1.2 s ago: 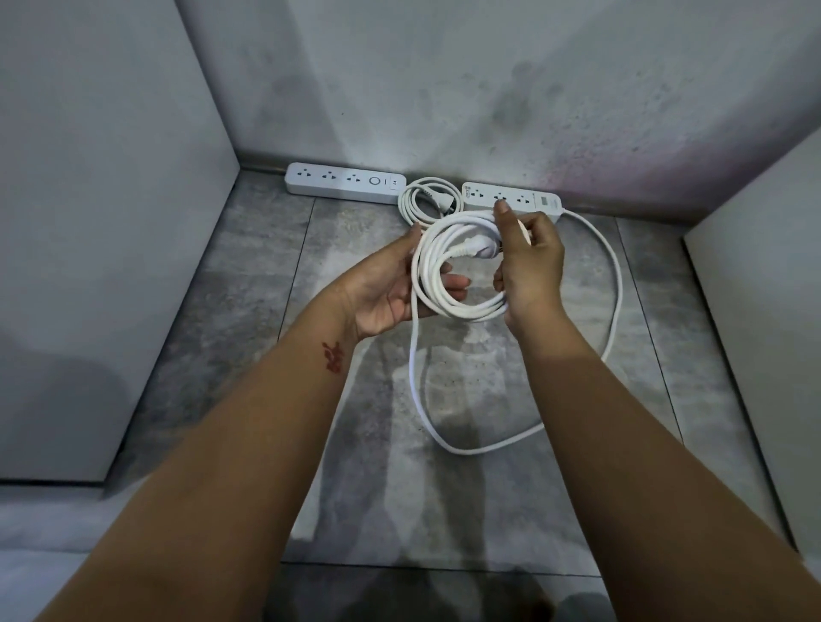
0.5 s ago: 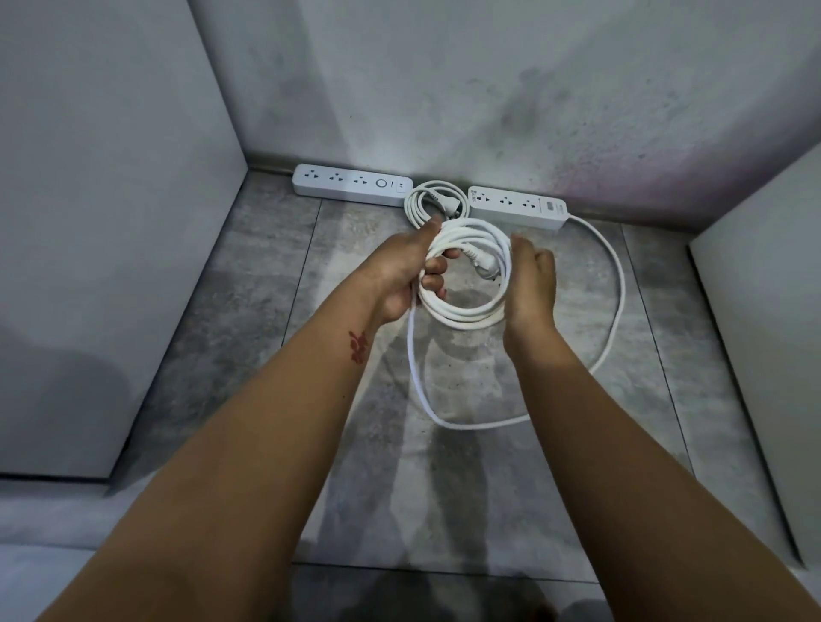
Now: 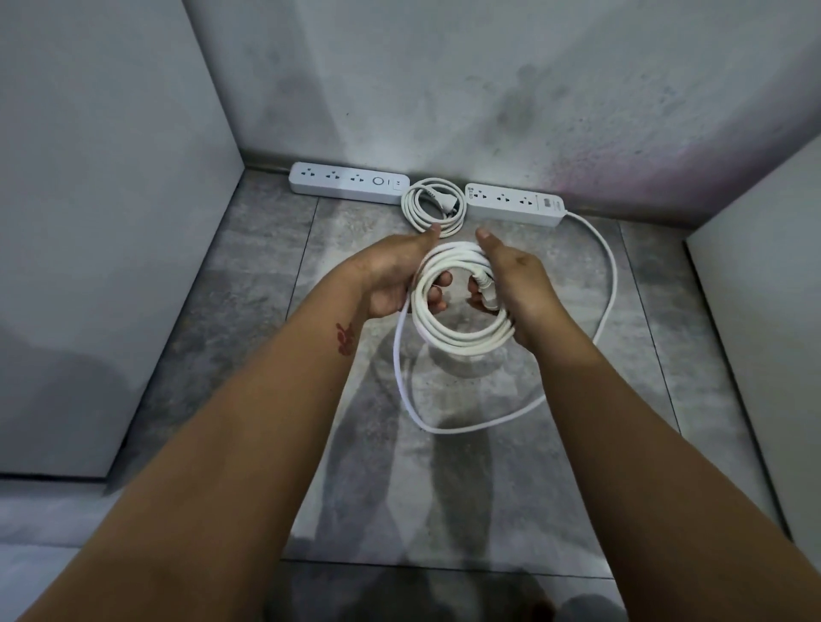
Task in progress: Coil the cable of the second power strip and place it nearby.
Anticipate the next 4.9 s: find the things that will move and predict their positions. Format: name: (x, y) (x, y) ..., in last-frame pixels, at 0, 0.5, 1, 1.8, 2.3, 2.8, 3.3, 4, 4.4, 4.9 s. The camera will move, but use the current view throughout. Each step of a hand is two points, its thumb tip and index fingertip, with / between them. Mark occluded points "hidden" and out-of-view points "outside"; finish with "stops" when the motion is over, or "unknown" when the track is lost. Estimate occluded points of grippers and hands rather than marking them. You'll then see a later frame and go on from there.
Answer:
long white coiled power cable: (462, 299) (502, 255) (457, 259) (465, 290) (463, 304) (487, 269) (487, 261) (513, 301) (523, 277) (549, 263)
left hand: (443, 224)/(458, 264) (454, 242)/(476, 270) (405, 227)/(429, 233) (450, 227)/(461, 253) (453, 240)/(468, 252) (441, 233)/(459, 237) (434, 222)/(467, 253) (503, 222)/(521, 269) (488, 210)/(520, 255) (515, 219)/(535, 245)
right hand: (477, 227)/(465, 261) (563, 208)/(530, 239) (504, 250)/(471, 253) (481, 226)/(488, 265) (474, 220)/(474, 265) (542, 205)/(516, 255) (544, 236)/(510, 264) (514, 218)/(506, 232) (570, 204)/(554, 240) (599, 240)/(564, 254)

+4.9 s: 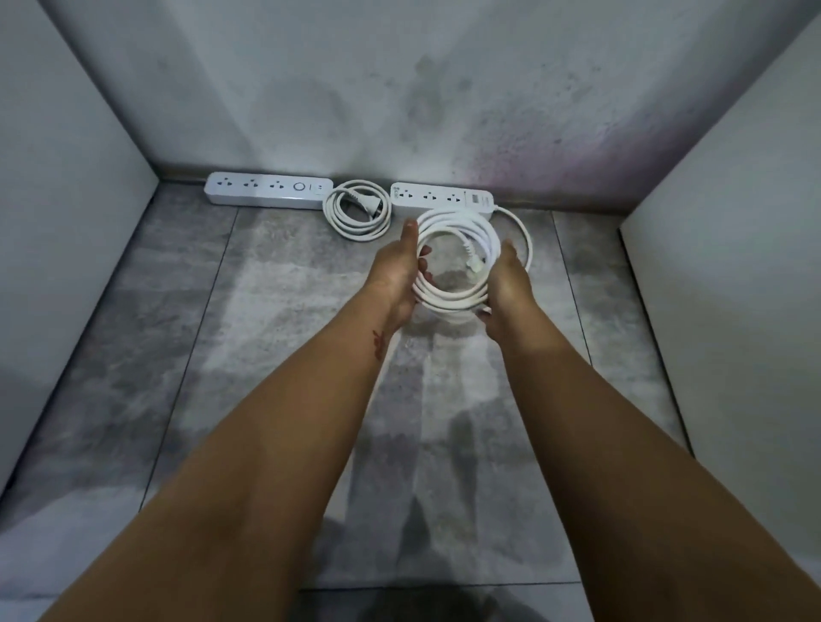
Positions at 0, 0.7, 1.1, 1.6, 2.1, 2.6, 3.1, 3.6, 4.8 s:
long white coiled power cable: (455, 262) (487, 262) (500, 248) (498, 241) (501, 242) (496, 250) (493, 263) (511, 257) (515, 228)
left hand: (411, 220)/(433, 245) (446, 203)/(475, 236) (464, 214)/(484, 249) (473, 212)/(485, 258) (461, 218)/(494, 255) (485, 216)/(499, 235) (513, 234)/(514, 237) (457, 227)/(465, 221) (442, 246)/(461, 205)
right hand: (503, 235)/(479, 251) (500, 245)/(499, 242) (513, 232)/(517, 234) (513, 228)/(523, 227) (500, 250)/(498, 254) (486, 254)/(510, 267) (507, 242)/(513, 224) (530, 245)/(544, 247) (536, 213)/(572, 217)

